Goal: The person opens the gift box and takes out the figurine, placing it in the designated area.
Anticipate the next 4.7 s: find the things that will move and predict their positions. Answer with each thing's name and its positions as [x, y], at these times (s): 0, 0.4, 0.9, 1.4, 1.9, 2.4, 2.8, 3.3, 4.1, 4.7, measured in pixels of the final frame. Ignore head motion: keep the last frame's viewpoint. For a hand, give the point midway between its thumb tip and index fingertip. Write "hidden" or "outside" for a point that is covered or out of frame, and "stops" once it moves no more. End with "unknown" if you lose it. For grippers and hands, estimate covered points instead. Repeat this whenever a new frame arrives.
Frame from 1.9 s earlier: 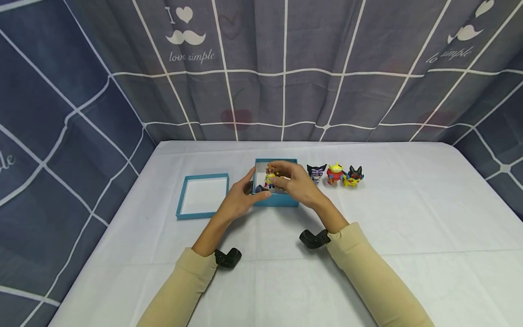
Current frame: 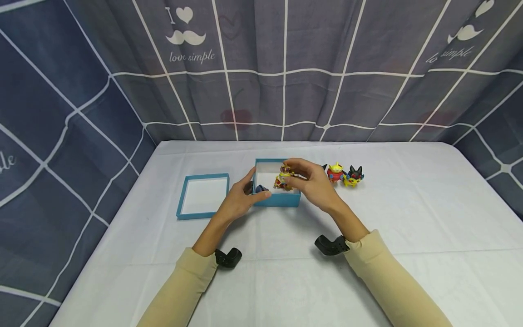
small yellow-green and white figurine with brown top: [285, 175] [297, 176] [307, 180] [314, 186] [317, 190] [319, 191] [319, 192] [318, 192] [319, 192] [322, 191]
right hand: [282, 171] [293, 173] [305, 176] [312, 182] [316, 185] stops

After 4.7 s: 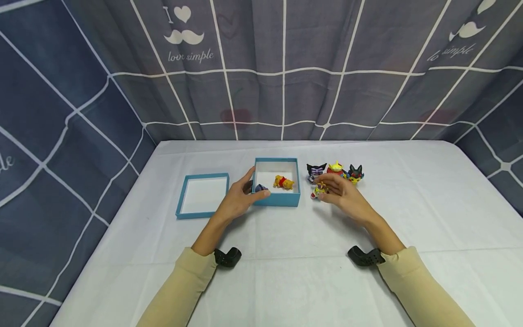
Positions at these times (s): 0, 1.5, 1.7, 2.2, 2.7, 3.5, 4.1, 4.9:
Winnie the Pooh figurine: [284, 183] [284, 183] [284, 183] [284, 183] [278, 183] [270, 183] [267, 183] [264, 185]
right hand: [317, 188] [286, 181] [281, 179] [270, 173] [265, 172] [265, 176] [265, 180] [264, 182]

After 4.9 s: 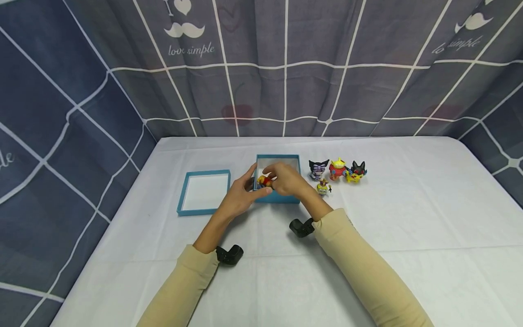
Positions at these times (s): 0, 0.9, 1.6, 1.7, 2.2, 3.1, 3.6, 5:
Winnie the Pooh figurine: [266, 181] [265, 179] [265, 176] [266, 175] [268, 175] [269, 175] [270, 174] [274, 172]

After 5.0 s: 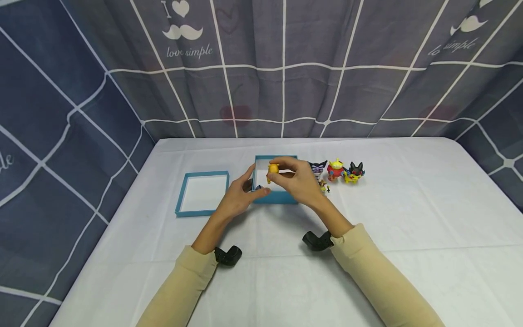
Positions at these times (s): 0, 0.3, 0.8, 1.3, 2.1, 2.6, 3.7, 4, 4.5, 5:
Winnie the Pooh figurine: [272, 173] [282, 173] [310, 177] [327, 179] [338, 184] [336, 185] [336, 190] stops
right hand: [266, 171] [277, 171] [306, 177] [324, 178] [335, 181] [334, 184] [333, 190] stops

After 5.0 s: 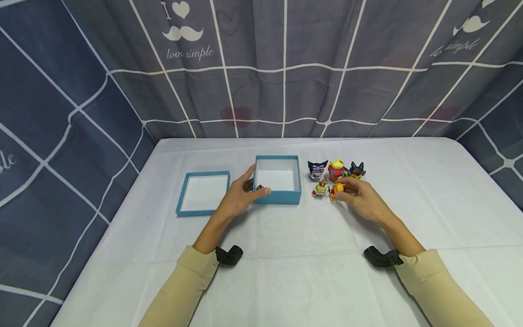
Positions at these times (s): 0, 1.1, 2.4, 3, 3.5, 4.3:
right hand: [334, 190] [338, 191] [339, 187] [340, 183] [323, 182] [296, 180]

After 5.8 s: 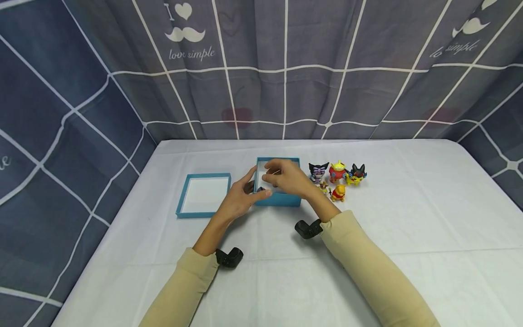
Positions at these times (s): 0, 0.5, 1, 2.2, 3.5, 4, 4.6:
small blue-grey figurine: [261, 189] [261, 189] hidden [264, 184] [264, 178] stops
right hand: [261, 173] [258, 180] [256, 183] [261, 181] [258, 176] [260, 175] [261, 172]

